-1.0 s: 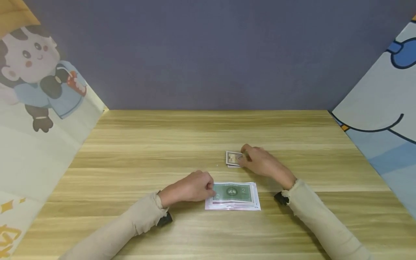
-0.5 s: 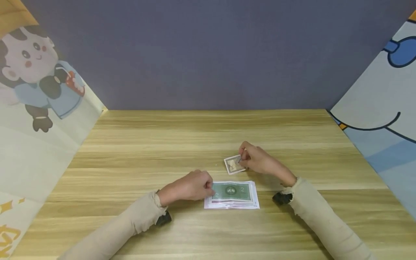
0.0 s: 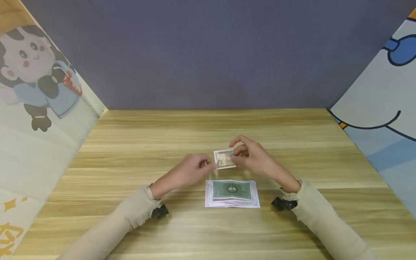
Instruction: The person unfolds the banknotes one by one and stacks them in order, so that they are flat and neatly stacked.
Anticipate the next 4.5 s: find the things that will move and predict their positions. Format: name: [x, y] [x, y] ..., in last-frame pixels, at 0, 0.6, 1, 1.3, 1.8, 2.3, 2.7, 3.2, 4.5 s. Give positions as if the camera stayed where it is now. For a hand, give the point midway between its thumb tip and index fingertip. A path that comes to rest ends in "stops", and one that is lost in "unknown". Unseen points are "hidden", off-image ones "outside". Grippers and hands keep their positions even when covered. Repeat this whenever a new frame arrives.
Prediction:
small brown banknote: [224, 159] [220, 156] [227, 172] [227, 174] [226, 174] [229, 176] [232, 178] [233, 178] [231, 189]
left hand: [216, 172] [213, 158] [220, 172] [221, 174] [219, 175] [218, 176] [217, 178] [215, 181] [214, 192]
right hand: [233, 155] [232, 150] [230, 164] [227, 167] [226, 169] [236, 170] [247, 176] [252, 179] [250, 188]

